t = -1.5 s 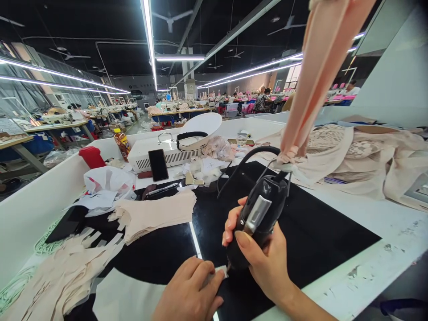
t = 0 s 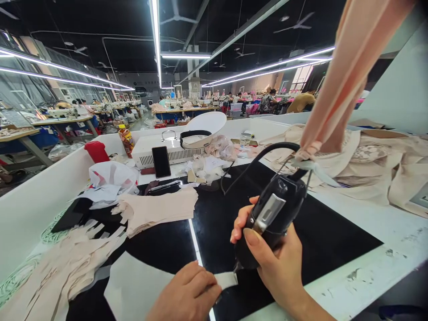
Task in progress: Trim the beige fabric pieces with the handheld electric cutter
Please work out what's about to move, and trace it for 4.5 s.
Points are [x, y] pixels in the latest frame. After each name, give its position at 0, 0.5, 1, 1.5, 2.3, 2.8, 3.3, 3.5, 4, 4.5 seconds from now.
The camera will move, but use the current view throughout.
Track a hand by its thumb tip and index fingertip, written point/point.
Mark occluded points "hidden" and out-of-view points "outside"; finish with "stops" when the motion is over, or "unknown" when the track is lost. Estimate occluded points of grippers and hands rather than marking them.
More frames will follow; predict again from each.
black handheld electric cutter: [272, 217] [269, 220] [270, 215] [252, 219] [264, 218] [258, 229] [270, 227] [268, 229] [283, 241] [289, 250]
left hand: [215, 289]/[223, 291] [211, 288]/[222, 286] [215, 290]/[223, 288] [217, 289]/[224, 287] [216, 292]/[223, 291] [213, 292]/[224, 293] [213, 293]/[221, 293] [200, 292]/[211, 281] [203, 297]/[210, 291] [214, 315]/[209, 305]
right hand: [241, 224]/[251, 205] [237, 228]/[250, 208] [239, 223]/[249, 205] [226, 226]/[234, 209] [237, 222]/[244, 206] [232, 236]/[238, 216] [241, 233]/[248, 213] [239, 237]/[248, 216] [246, 247]/[256, 224] [250, 259]/[258, 232]

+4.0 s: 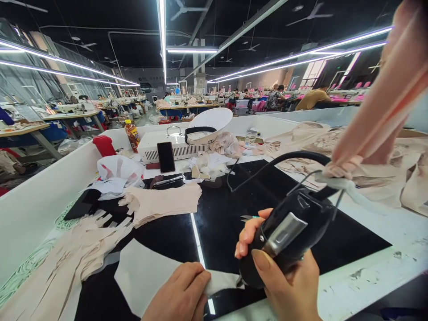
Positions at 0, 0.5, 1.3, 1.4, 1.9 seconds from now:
black handheld electric cutter: [288, 235] [293, 244] [291, 236] [282, 236] [287, 241]
thin pale beige fabric piece: [169, 278] [171, 280] [177, 285] stops
left hand: [205, 286]/[212, 281] [216, 302]/[210, 294] outside/[220, 287] outside/[220, 287] outside/[217, 288]
right hand: [250, 240]/[260, 219] [254, 251]/[262, 227] [257, 244]/[262, 218] [252, 243]/[258, 219] [253, 248]/[259, 224]

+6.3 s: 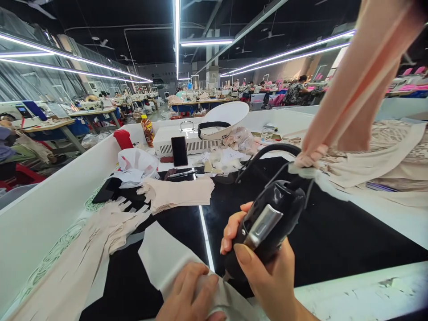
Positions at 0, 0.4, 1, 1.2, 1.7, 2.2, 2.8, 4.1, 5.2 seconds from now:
black handheld electric cutter: [265, 229] [271, 231] [258, 221] [255, 219] [248, 216] [267, 212] [271, 231] [273, 225] [254, 209]
thin pale beige fabric piece: [189, 275] [187, 276] [188, 273] [188, 273] [188, 275] [185, 262] [183, 263] [180, 267] [180, 268]
left hand: [222, 316]/[215, 276] [217, 315]/[218, 282] [209, 294]/[219, 282] [210, 296]/[220, 284] [209, 296]/[220, 286] [178, 275]/[199, 259] [186, 267]/[201, 249] [216, 297]/[220, 285] [216, 299]/[219, 284]
right hand: [232, 238]/[243, 216] [235, 243]/[243, 218] [229, 229]/[238, 209] [227, 226]/[237, 208] [222, 223]/[230, 206] [238, 220]/[244, 200] [239, 246]/[242, 217] [244, 238]/[247, 213] [227, 220]/[235, 201]

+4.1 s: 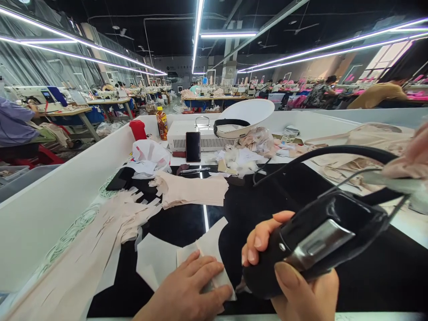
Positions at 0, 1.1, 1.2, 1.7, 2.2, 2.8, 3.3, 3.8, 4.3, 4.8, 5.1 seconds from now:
black handheld electric cutter: [314, 243] [287, 220] [290, 219] [284, 222] [305, 241] [312, 243] [301, 229] [303, 235] [296, 235] [291, 234] [289, 233]
thin pale beige fabric piece: [187, 264] [187, 264] [187, 265] [188, 265] [191, 273] [195, 284] [196, 284] [199, 292] [212, 287] stops
right hand: [277, 253]/[276, 223] [253, 227]/[261, 206] [254, 226]/[262, 206] [249, 225]/[257, 209] [268, 248]/[271, 220] [275, 252]/[273, 222] [264, 238]/[268, 213] [267, 243]/[270, 215] [255, 245]/[259, 232] [258, 241]/[261, 226] [254, 239]/[261, 230]

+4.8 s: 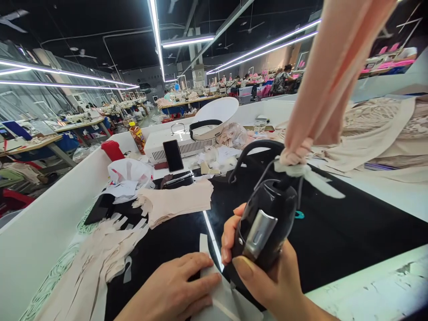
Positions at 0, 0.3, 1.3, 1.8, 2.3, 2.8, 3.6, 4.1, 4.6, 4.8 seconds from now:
black handheld electric cutter: [263, 230] [263, 229] [252, 224] [242, 219] [239, 212] [233, 213] [230, 207] stops
thin pale beige fabric piece: [215, 299] [215, 299] [219, 300] [220, 296] [219, 294] [218, 294] [218, 292] [218, 288] stops
left hand: [215, 298]/[219, 283] [217, 316]/[224, 286] [218, 313]/[227, 285] [221, 313]/[228, 286] [220, 311]/[228, 285] [223, 316]/[230, 287] [212, 289]/[217, 273] [209, 284]/[218, 260] [209, 283]/[218, 254] [209, 285]/[217, 260]
right hand: [234, 247]/[237, 229] [231, 245]/[239, 232] [225, 235]/[233, 225] [219, 228]/[229, 209] [219, 222]/[228, 201] [213, 221]/[223, 203] [209, 215]/[222, 198] stops

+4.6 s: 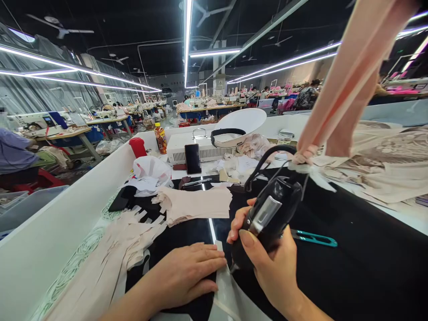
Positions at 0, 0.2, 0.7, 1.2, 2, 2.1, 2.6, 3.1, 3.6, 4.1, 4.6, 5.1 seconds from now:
black handheld electric cutter: [267, 220] [266, 219] [263, 209] [258, 209] [317, 193] stops
thin pale beige fabric piece: [230, 300] [230, 299] [230, 298] [230, 298] [220, 286] [222, 283] [243, 269] [212, 265] [214, 263] [211, 262] [208, 264] [199, 253]
left hand: [222, 294]/[233, 265] [222, 295]/[231, 271] [225, 298]/[232, 272] [222, 295]/[232, 272] [213, 248]/[217, 251] [216, 246]/[219, 247] [218, 236]/[215, 235] [159, 245]/[163, 242] [201, 292]/[202, 243] [203, 287]/[191, 228] [189, 247]/[192, 229] [187, 247]/[188, 244]
right hand: [236, 223]/[248, 210] [237, 223]/[248, 210] [237, 213]/[249, 200] [233, 209]/[246, 198] [270, 231]/[277, 226] [250, 233]/[245, 229] [209, 250]/[211, 271] [221, 256]/[225, 253] [228, 247]/[217, 238] [222, 241]/[209, 231] [211, 248]/[202, 235] [197, 246]/[192, 243]

